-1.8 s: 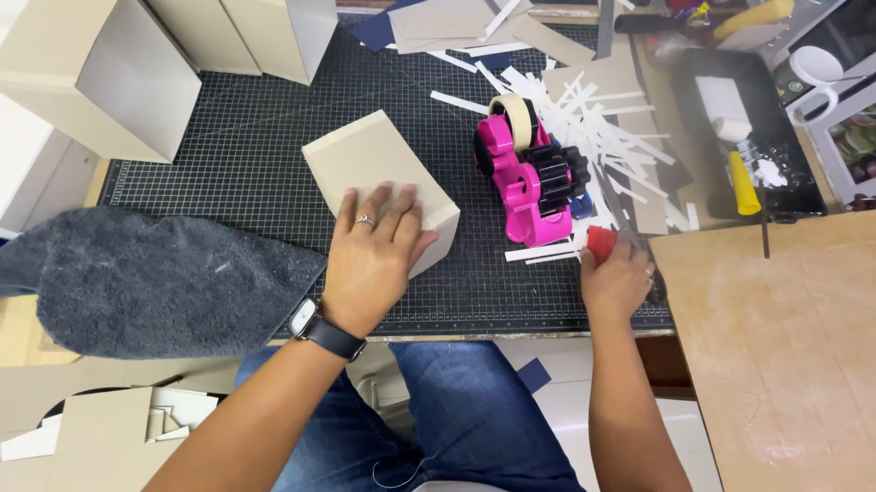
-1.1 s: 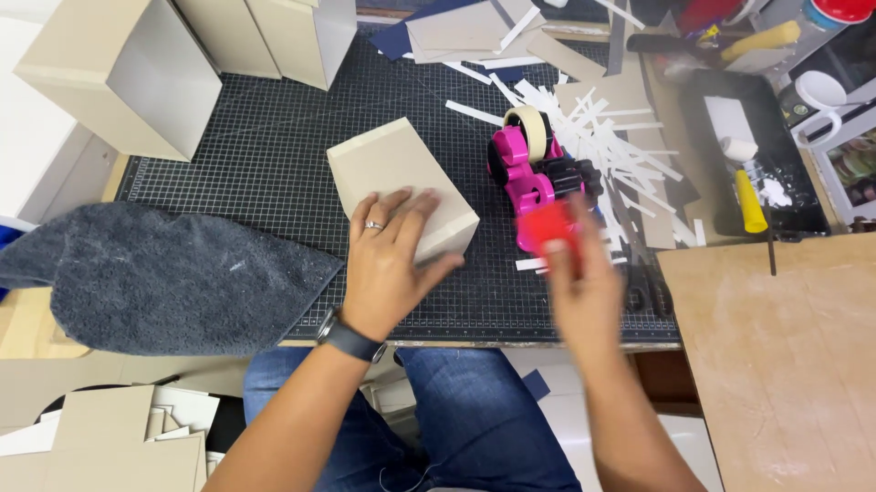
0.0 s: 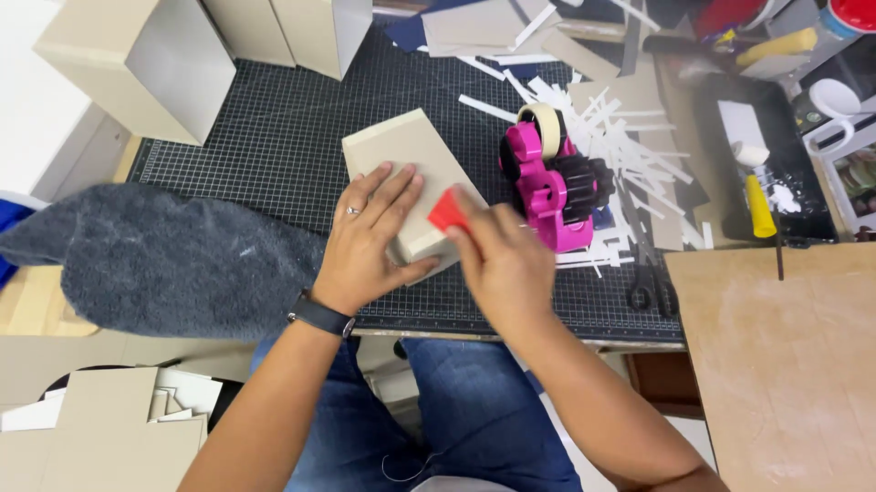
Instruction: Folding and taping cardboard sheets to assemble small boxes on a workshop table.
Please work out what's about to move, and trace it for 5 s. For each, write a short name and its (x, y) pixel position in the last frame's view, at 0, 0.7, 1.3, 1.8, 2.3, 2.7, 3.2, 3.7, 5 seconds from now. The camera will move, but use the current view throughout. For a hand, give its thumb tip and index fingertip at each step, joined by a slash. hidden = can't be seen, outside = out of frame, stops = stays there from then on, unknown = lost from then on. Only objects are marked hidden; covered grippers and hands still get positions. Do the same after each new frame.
folded beige cardboard box: (413, 189) (400, 217) (417, 186) (420, 188) (412, 193) (423, 194) (422, 199) (427, 198) (395, 180)
red plastic scraper: (450, 213) (548, 250) (486, 241) (477, 242) (485, 240) (547, 211) (551, 211) (549, 223) (649, 248)
left hand: (439, 264)/(424, 182) (413, 257)/(438, 229) (462, 263)/(467, 252) (467, 266)/(469, 264) (483, 257)/(473, 246) (483, 258)/(476, 251) (489, 261)/(473, 253) (491, 259)/(478, 254) (476, 285)/(481, 257)
right hand: (449, 231)/(452, 195) (543, 243)/(554, 211) (480, 259)/(483, 206) (474, 258)/(477, 211) (479, 256)/(487, 208) (540, 221)/(554, 180) (542, 221)/(553, 180) (539, 232)/(551, 192) (644, 258)/(684, 228)

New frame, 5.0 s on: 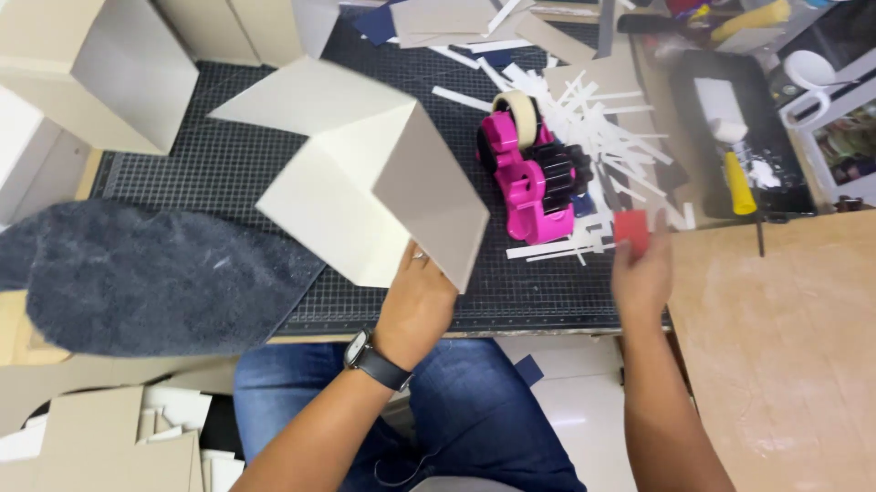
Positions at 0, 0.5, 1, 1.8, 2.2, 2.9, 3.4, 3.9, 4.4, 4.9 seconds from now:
folded beige cardboard box: (367, 180) (383, 225) (418, 210) (407, 228) (406, 228) (414, 223) (411, 217) (406, 225) stops
red plastic scraper: (631, 234) (610, 240) (633, 249) stops
thin glue brush: (758, 220) (758, 220) (758, 220) (807, 192) (814, 193) (811, 195) (830, 204) (626, 229) (571, 207) (579, 211)
left hand: (457, 283)/(461, 254) (474, 298)/(447, 264) (453, 302)/(467, 243) (380, 157)/(381, 143) (386, 152)/(381, 139) (396, 147)/(389, 133) (410, 146)/(386, 138) (415, 140)/(376, 153) stops
right hand: (626, 243)/(664, 211) (595, 251)/(618, 231) (749, 255)/(826, 236) (814, 194)/(797, 193) (830, 192)/(810, 190) (827, 195)/(814, 194) (840, 201)/(818, 202) (657, 236)/(633, 226) (595, 207)/(575, 203) (611, 207)/(584, 209)

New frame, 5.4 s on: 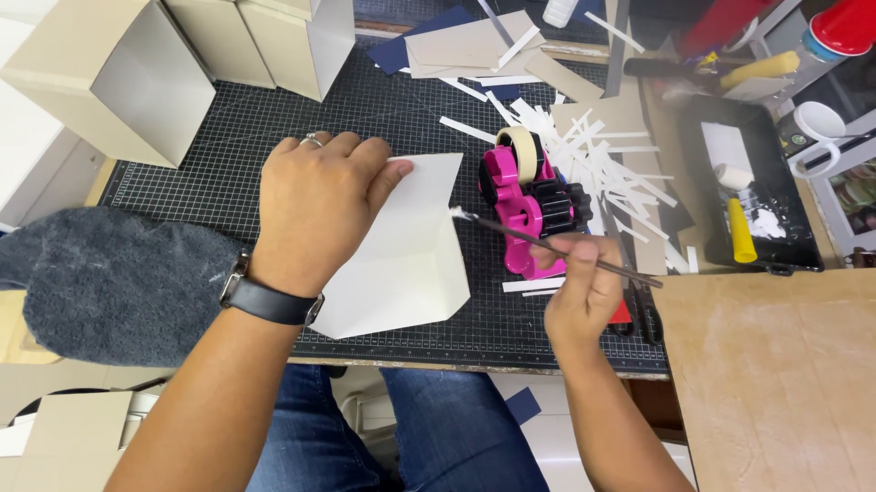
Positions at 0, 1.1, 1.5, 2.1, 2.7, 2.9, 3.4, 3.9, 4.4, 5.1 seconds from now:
thin glue brush: (557, 249) (573, 260) (566, 250) (597, 316) (579, 298) (606, 319) (587, 309) (600, 305) (562, 268) (561, 251)
right hand: (584, 248)/(559, 245) (607, 259)/(582, 256) (600, 252)/(576, 247) (637, 306)/(602, 312) (615, 296)/(584, 293) (650, 310)/(612, 314) (625, 305)/(592, 304) (642, 302)/(611, 298) (593, 269)/(567, 267) (591, 255)/(576, 250)

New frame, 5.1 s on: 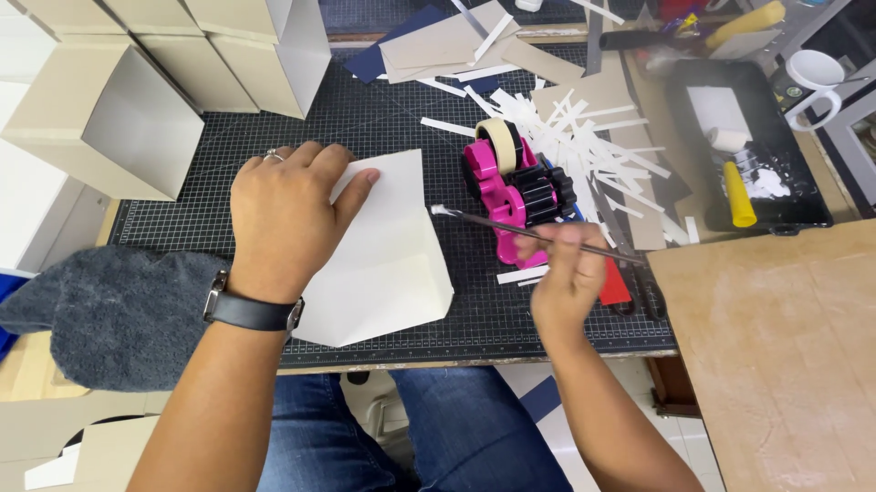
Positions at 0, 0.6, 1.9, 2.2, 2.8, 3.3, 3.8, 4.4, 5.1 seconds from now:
folded beige cardboard box: (370, 250) (368, 252) (367, 251) (364, 261) (352, 256) (352, 250) (354, 249) (358, 249) (355, 235)
thin glue brush: (539, 235) (534, 230) (777, 238) stops
dark grey towel: (134, 317) (134, 317) (134, 317) (134, 317) (134, 317) (134, 317) (134, 317) (134, 317) (154, 313)
left hand: (374, 171)/(336, 180) (372, 173)/(335, 178) (364, 187)/(334, 160) (373, 188)/(355, 173) (401, 272)/(414, 245) (397, 257)/(434, 240) (383, 300)/(426, 285) (290, 356)/(359, 347) (238, 340)/(230, 341)
right hand: (565, 236)/(551, 232) (561, 226)/(538, 226) outside/(858, 284) (627, 293)/(643, 271) (425, 345)/(435, 228) (416, 347)/(436, 238) (417, 336)/(437, 236) (419, 335)/(438, 233) (406, 327)/(433, 223)

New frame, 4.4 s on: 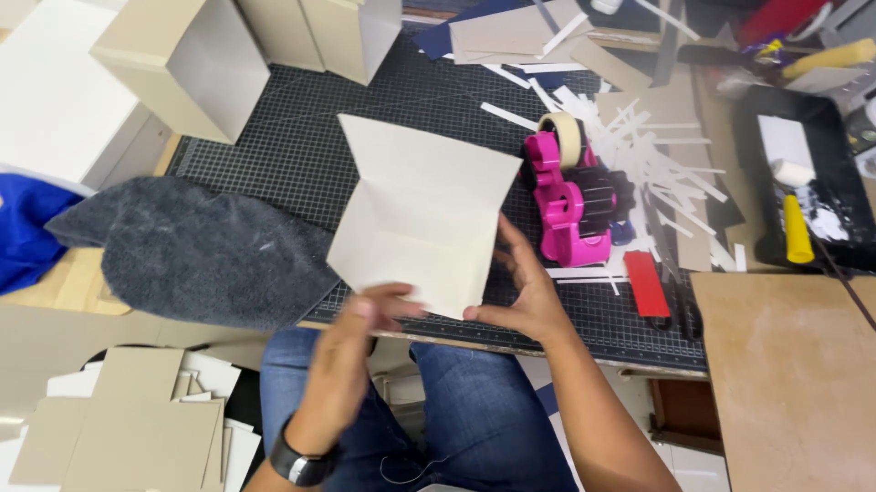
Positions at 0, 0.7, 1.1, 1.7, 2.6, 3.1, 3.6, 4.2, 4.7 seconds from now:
folded beige cardboard box: (422, 219) (419, 204) (415, 197) (417, 203) (405, 219) stops
left hand: (360, 305)/(419, 310) (275, 291)/(269, 290) (294, 191)/(244, 137) (476, 174)/(476, 152) (440, 234)/(474, 212) (435, 250)/(471, 218) (437, 252)/(472, 218) (446, 234)/(474, 212) (443, 246)/(470, 219)
right hand: (468, 312)/(502, 216) (454, 303)/(498, 206) (452, 293)/(505, 198) (453, 297)/(496, 207) (447, 297)/(493, 205) stops

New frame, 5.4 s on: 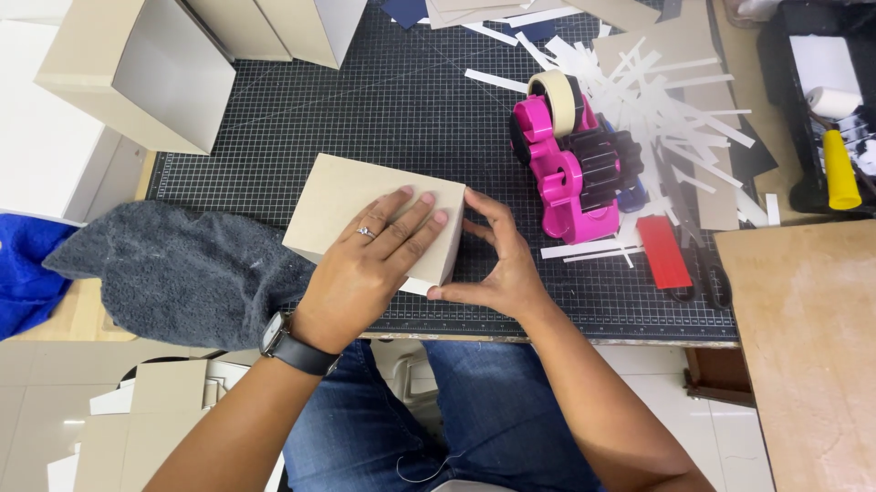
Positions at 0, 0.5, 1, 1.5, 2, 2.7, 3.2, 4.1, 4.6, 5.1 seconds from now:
left hand: (419, 254)/(443, 217) (417, 255)/(442, 219) (441, 291)/(442, 220) (441, 291)/(445, 218) (443, 291)/(445, 218) (445, 292)/(446, 220) (444, 294)/(445, 221) (442, 285)/(448, 221) (440, 285)/(446, 223) (444, 278)/(455, 228)
right hand: (430, 299)/(469, 196) (431, 299)/(468, 197) (431, 299)/(468, 198) (432, 294)/(463, 219) (435, 293)/(463, 224) (432, 297)/(471, 210) (432, 296)/(473, 189) stops

